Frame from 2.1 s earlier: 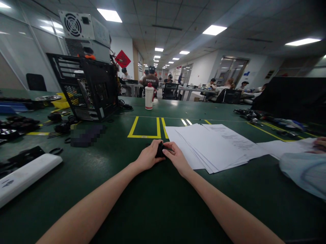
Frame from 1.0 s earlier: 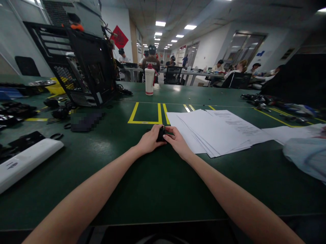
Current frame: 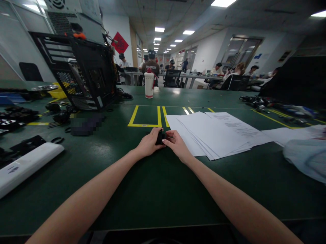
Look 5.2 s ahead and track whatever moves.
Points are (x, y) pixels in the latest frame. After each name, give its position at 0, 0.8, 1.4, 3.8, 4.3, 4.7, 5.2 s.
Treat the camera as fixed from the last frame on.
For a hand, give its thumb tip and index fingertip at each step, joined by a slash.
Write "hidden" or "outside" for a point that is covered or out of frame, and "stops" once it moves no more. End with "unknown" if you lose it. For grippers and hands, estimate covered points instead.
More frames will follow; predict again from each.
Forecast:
small black plastic device: (160, 138) (156, 137) (89, 206) hidden hidden hidden (140, 135)
left hand: (165, 145)/(164, 130) (161, 143)/(159, 129) (90, 213)/(101, 179) unknown
right hand: (165, 140)/(166, 133) (165, 144)/(162, 138) (99, 216)/(95, 193) (180, 200)/(173, 183) (177, 194)/(171, 172) (177, 168)/(175, 151) (155, 143)/(155, 136)

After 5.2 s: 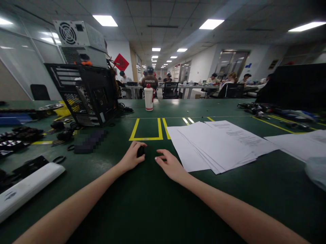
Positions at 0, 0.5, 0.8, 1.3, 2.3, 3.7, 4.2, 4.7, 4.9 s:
small black plastic device: (141, 151) (150, 150) (152, 150) (162, 156) (157, 158) stops
left hand: (143, 156)/(146, 147) (154, 159)/(155, 141) (156, 159)/(157, 140) (167, 165)/(166, 145) (160, 166)/(162, 147) stops
right hand: (156, 159)/(156, 152) (153, 149)/(152, 145) (157, 151)/(154, 144) (167, 156)/(163, 150) (161, 159)/(159, 152) stops

